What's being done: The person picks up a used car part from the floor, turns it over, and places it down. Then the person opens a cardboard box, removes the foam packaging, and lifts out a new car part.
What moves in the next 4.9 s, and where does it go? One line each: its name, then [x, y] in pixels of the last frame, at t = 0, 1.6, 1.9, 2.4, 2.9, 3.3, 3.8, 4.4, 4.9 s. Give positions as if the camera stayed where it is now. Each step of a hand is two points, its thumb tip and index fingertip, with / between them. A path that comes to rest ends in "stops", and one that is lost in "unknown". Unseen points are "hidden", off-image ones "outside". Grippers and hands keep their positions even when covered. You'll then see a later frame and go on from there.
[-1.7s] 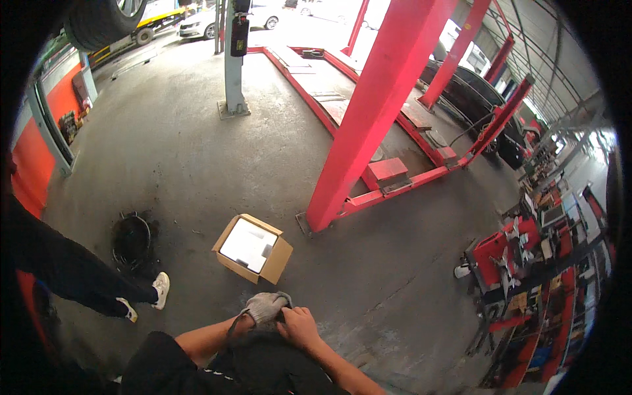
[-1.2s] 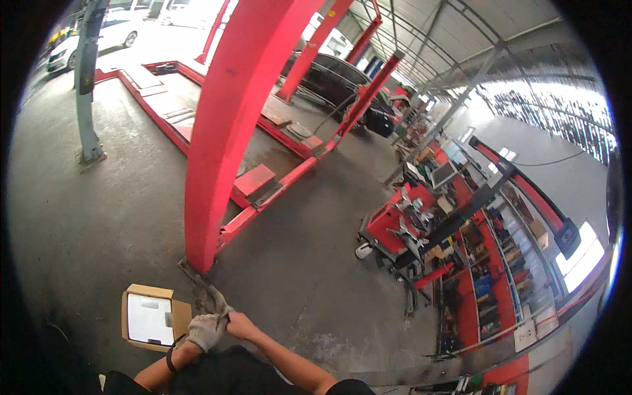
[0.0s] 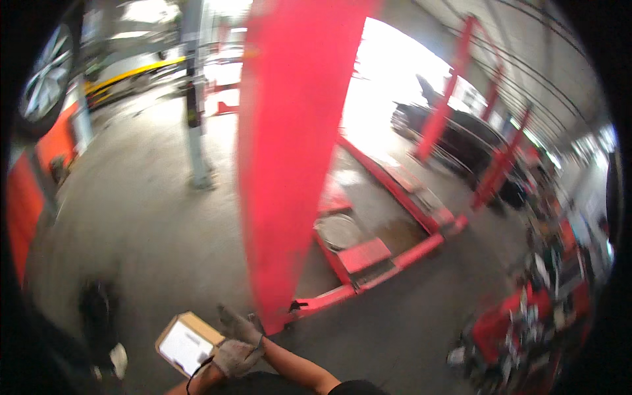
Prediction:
white foam packaging lid: [186, 349] [186, 349] [186, 349] [186, 349] [186, 349] [186, 349] [190, 350] [190, 349] [206, 371]
left hand: [262, 355]/[255, 355] outside [218, 371]/[218, 374] [163, 274]/[164, 279] [174, 315]/[180, 319] [201, 298]/[211, 304] [202, 354]/[209, 362] [204, 344]/[205, 364] [213, 356]/[227, 370]
right hand: [230, 315]/[221, 315] [210, 278]/[212, 277] [259, 258]/[261, 260] [194, 243]/[198, 245] [177, 222]/[181, 225] [146, 280]/[148, 283] [174, 349]/[164, 355] [167, 356]/[164, 358] [133, 344]/[137, 353]

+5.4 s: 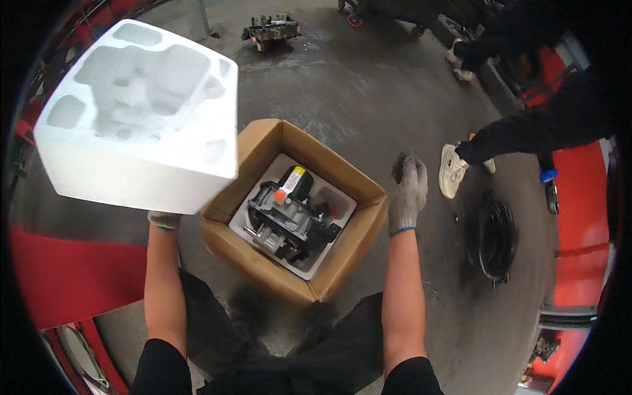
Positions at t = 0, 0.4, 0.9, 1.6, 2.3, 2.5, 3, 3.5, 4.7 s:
white foam packaging lid: [143, 118] [168, 107] [183, 114] [186, 119] [175, 119] [175, 116] [184, 116] [186, 112] [215, 106]
left hand: [190, 179]/[173, 156] [203, 173]/[195, 152] [223, 157]/[221, 139] [230, 158]/[225, 136] [229, 153]/[222, 130] [229, 152]/[217, 127] [192, 148]/[179, 131] [202, 154]/[196, 138] [231, 159]/[233, 145]
right hand: [411, 161]/[407, 155] [392, 165]/[399, 165] [373, 170]/[376, 180] [377, 172]/[381, 177] [383, 169]/[386, 175] stops

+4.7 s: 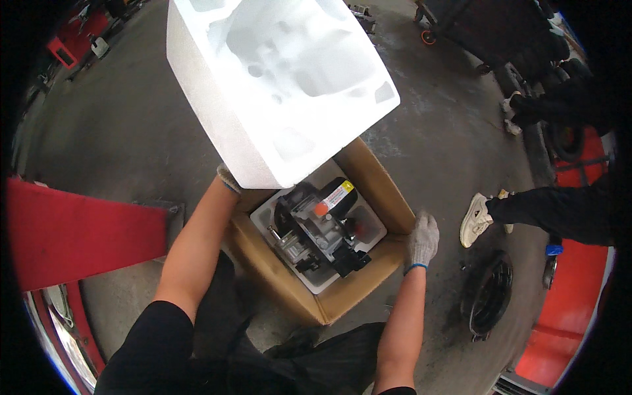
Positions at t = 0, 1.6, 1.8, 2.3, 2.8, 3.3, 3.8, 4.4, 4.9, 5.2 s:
white foam packaging lid: [276, 84] [269, 83] [270, 79] [174, 59] [205, 58] [209, 55] [266, 80] [247, 65] [237, 66] [261, 68]
left hand: [273, 146]/[280, 131] [270, 133]/[272, 110] [260, 134]/[273, 116] [190, 120]/[187, 98] [200, 104]/[198, 96] [209, 104]/[213, 97] [245, 119]/[257, 116] [250, 133]/[251, 115] [220, 114]/[247, 104] [218, 126]/[247, 113]

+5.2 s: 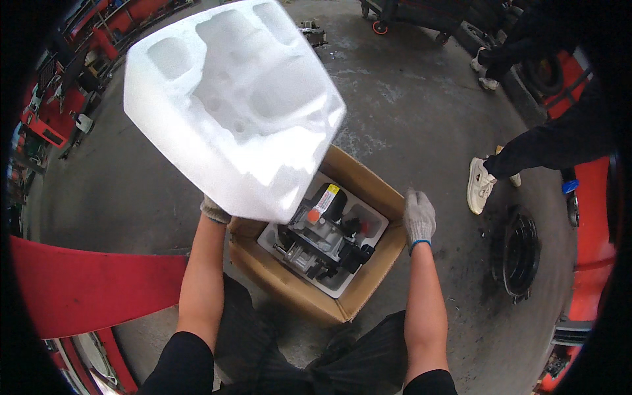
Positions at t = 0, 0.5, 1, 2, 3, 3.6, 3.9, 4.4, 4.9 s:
white foam packaging lid: [233, 109] [308, 160] [404, 102] [276, 98] [210, 104] [216, 105] [214, 102] [189, 118] [216, 122]
left hand: [211, 169]/[233, 151] [240, 165]/[252, 155] [250, 157]/[252, 136] [246, 153]/[241, 165] [206, 162]/[214, 170] [232, 159]/[253, 164] [231, 153]/[249, 156] [201, 163]/[219, 167] [211, 161]/[226, 163]
right hand: [411, 188]/[412, 196] [389, 189]/[407, 166] [435, 171]/[457, 165] [402, 184]/[418, 174] [390, 200]/[399, 201] [394, 280]/[403, 283] [397, 238]/[412, 231] [391, 213]/[403, 207] [393, 216]/[403, 211]

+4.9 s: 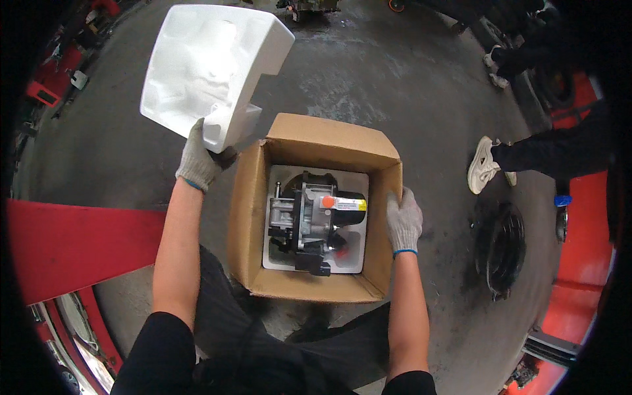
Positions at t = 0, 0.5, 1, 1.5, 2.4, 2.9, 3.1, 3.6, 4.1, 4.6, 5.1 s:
white foam packaging lid: [212, 74] [206, 65] [246, 64] [268, 67] [267, 69] [268, 70] [268, 71] [275, 77] stops
left hand: [203, 116]/[219, 119] [203, 109]/[227, 106] [227, 109]/[247, 114] [242, 112]/[258, 126] [237, 114]/[255, 125] [237, 116]/[251, 125] [235, 116]/[249, 126] [242, 115]/[257, 119] [240, 117]/[252, 127] stops

